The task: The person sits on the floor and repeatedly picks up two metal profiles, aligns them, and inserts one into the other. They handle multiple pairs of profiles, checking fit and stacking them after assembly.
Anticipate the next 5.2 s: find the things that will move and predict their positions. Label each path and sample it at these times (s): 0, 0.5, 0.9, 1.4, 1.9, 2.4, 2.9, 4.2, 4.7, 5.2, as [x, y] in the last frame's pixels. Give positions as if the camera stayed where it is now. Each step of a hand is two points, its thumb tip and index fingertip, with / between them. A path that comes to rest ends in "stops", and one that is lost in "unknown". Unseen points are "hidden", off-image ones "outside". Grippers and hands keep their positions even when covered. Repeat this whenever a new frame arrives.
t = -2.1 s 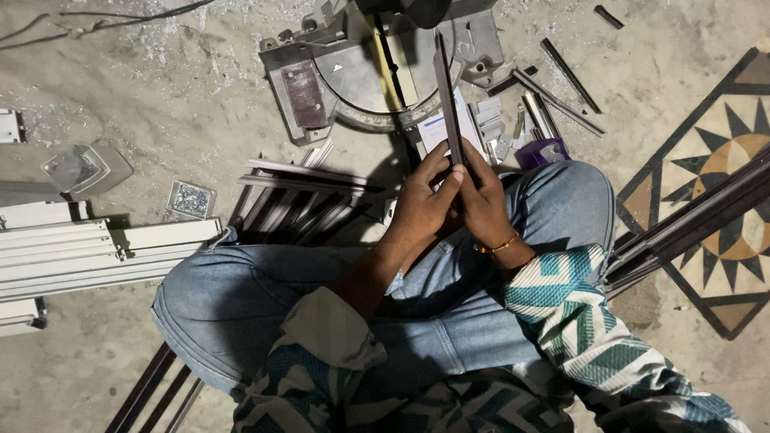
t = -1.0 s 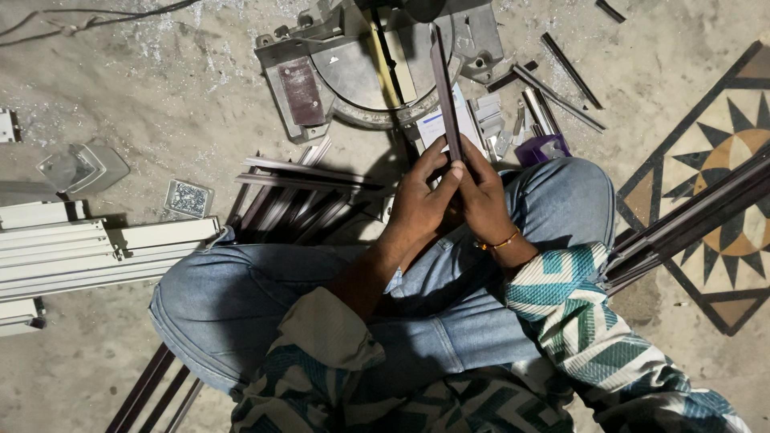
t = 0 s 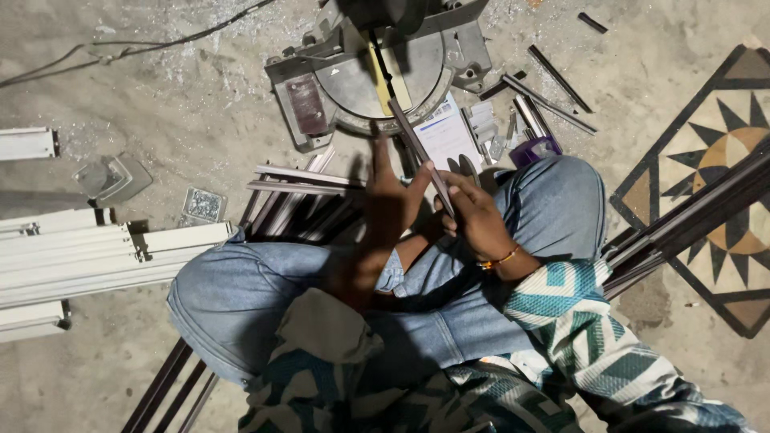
short dark mitred metal profile: [422, 156] [421, 93] [413, 81] [408, 79] [400, 80] [390, 79] [386, 75] [401, 114] [418, 104] [425, 96]
left hand: [424, 167]/[383, 138] [436, 126]/[439, 116] [427, 121]/[431, 110] [427, 120]/[432, 107] [418, 125]/[421, 111] [408, 125]/[409, 107] [401, 120]/[402, 102] [408, 127]/[418, 127] [423, 135]/[420, 112] [428, 135]/[423, 111]
right hand: [452, 190]/[437, 176] [436, 151]/[441, 120] [428, 138]/[432, 103] [424, 135]/[427, 100] [417, 143]/[421, 107] [405, 141]/[408, 107] [399, 138]/[406, 104] [412, 173]/[417, 129] [427, 161]/[428, 115] [431, 155]/[436, 109]

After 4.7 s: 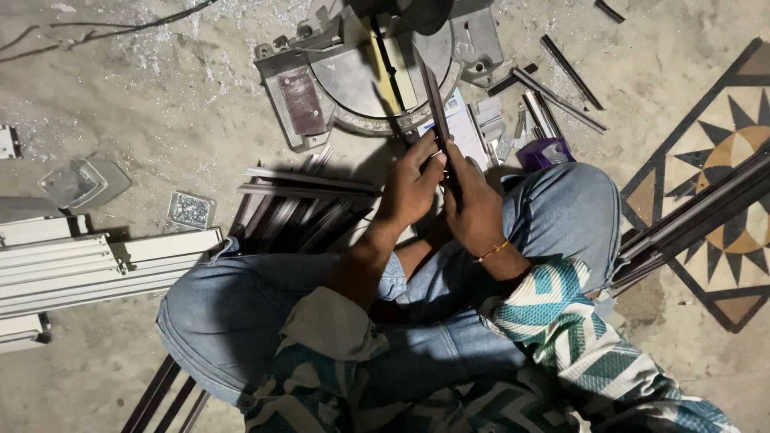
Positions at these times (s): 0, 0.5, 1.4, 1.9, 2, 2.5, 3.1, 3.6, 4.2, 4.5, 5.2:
short dark mitred metal profile: [442, 130] [445, 122] [442, 122] [444, 122] [443, 123] [411, 145] [388, 174] [379, 195] [368, 182] stops
short dark and silver metal profile: [308, 178] [308, 178] [308, 178] [308, 178] [308, 178] [308, 178] [313, 182] [307, 191] [438, 189] [433, 153] [464, 117]
left hand: [442, 157]/[437, 129] [447, 156]/[440, 127] [446, 153]/[441, 122] [448, 152]/[441, 122] [446, 153]/[442, 122] [416, 150]/[426, 150] [315, 178]/[310, 169] [309, 214]/[310, 194] [450, 212]/[457, 211] [440, 176]/[459, 168] [471, 171]/[465, 149]
right hand: [446, 189]/[452, 141] [450, 181]/[460, 133] [447, 179]/[457, 131] [447, 177]/[458, 130] [448, 175]/[458, 129] [428, 206]/[426, 160] [417, 197]/[410, 181] [411, 202]/[409, 188] [465, 222]/[448, 236] [451, 220]/[466, 185] [480, 173]/[479, 147]

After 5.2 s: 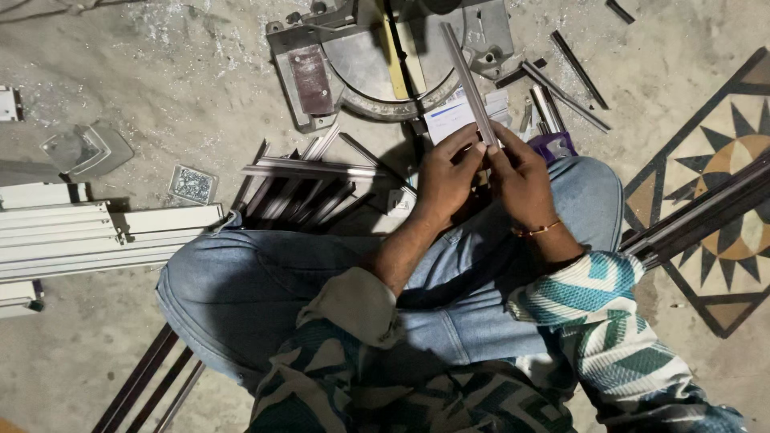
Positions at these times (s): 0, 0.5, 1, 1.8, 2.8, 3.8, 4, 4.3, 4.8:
short dark and silver metal profile: [474, 102] [465, 86] [465, 80] [466, 71] [475, 77] [481, 112] [476, 106] [470, 98] [466, 97]
left hand: [481, 148]/[476, 127] [484, 143]/[474, 114] [486, 147]/[479, 113] [491, 149]/[481, 110] [493, 152]/[481, 104] [478, 180]/[472, 151] [479, 172]/[469, 143] [475, 158]/[469, 131] [469, 161]/[461, 138]
right hand: [490, 149]/[490, 124] [486, 139]/[485, 111] [487, 135]/[488, 106] [488, 123]/[490, 95] [488, 114]/[491, 87] [484, 175]/[482, 148] [475, 170]/[475, 143] [471, 163]/[471, 136] [470, 161]/[471, 132]

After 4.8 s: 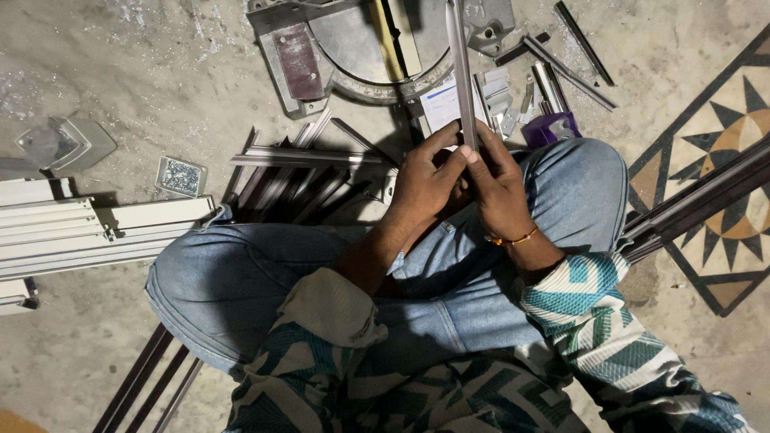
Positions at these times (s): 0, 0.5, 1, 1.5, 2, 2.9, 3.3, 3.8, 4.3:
short dark and silver metal profile: [463, 82] [464, 80] [461, 79] [482, 137] [461, 160] [446, 71] [443, 66] [437, 64] [428, 63]
left hand: [467, 153]/[458, 127] [470, 146]/[461, 118] [468, 146]/[459, 119] [445, 163]/[450, 141] [454, 175]/[420, 132] [453, 109]/[456, 95] [451, 108]/[454, 92] [446, 110]/[448, 92] [434, 114]/[435, 96]
right hand: [467, 153]/[469, 121] [466, 151]/[468, 119] [465, 151]/[467, 119] [466, 199]/[473, 166] [474, 201]/[479, 166] [455, 127]/[463, 81] [453, 124]/[461, 78] [446, 129]/[455, 84] [433, 131]/[442, 83]

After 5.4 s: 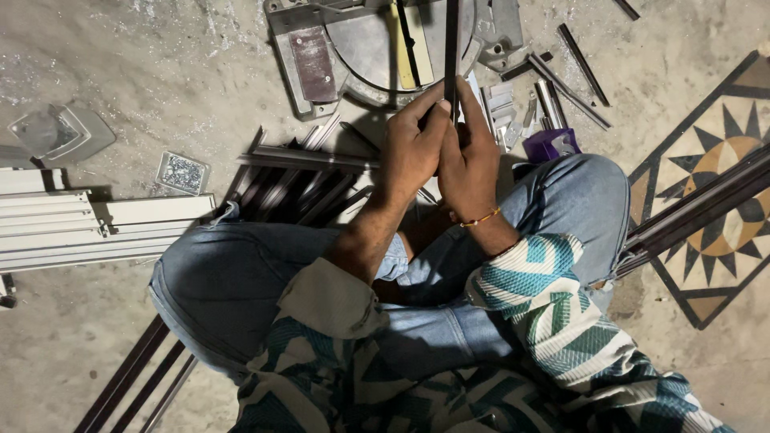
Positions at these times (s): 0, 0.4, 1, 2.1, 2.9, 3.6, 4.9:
short dark mitred metal profile: [374, 149] [374, 149] [374, 149] [402, 171] [380, 190] [619, 128] [642, 168]
short dark and silver metal profile: [451, 63] [457, 63] [441, 111] [338, 186] [355, 195] [608, 123] [633, 161]
short brown-grey metal profile: [316, 155] [316, 155] [316, 155] [316, 155] [316, 155] [323, 156] [448, 146]
short silver metal profile: [310, 164] [310, 164] [310, 164] [310, 164] [310, 164] [315, 164] [421, 161]
left hand: [445, 106]/[447, 82] [452, 104]/[452, 75] [452, 117]/[460, 118] [361, 175]/[364, 171] [404, 200]/[402, 201] [389, 168]/[380, 149] [457, 160]/[454, 162]
right hand: [449, 132]/[463, 89] [452, 120]/[471, 73] [450, 172]/[461, 128] [407, 207]/[413, 194] [402, 228]/[409, 216] [649, 160]/[653, 141] [494, 210]/[475, 211]

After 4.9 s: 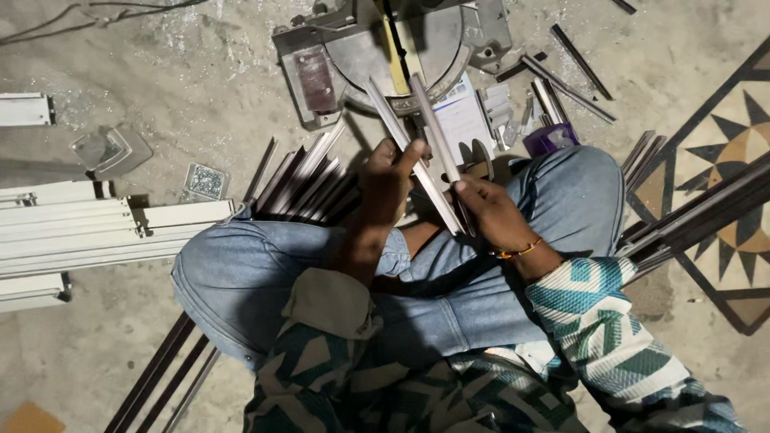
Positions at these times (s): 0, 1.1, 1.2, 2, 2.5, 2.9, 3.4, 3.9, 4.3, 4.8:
short brown-grey metal profile: [440, 144] [440, 79] [440, 79] [441, 77] [432, 78] [428, 73] [427, 64] [417, 103] [434, 132] [485, 125]
short silver metal profile: [415, 159] [416, 125] [416, 125] [416, 124] [405, 120] [398, 115] [395, 104] [397, 125] [376, 136] [392, 144]
left hand: [418, 140]/[419, 144] [432, 106]/[432, 94] [432, 106]/[431, 92] [429, 103]/[431, 87] [419, 104]/[423, 87] [410, 101]/[415, 87] [405, 90]/[409, 80] [409, 108]/[417, 107] [379, 96]/[379, 93] [413, 111]/[420, 110]
right hand: [459, 186]/[446, 191] [433, 124]/[440, 82] [433, 123]/[439, 80] [429, 123]/[439, 86] [419, 126]/[429, 89] [411, 120]/[422, 86] [407, 116]/[420, 78] [425, 175]/[423, 129] [453, 150]/[446, 141] [483, 109]/[472, 105]

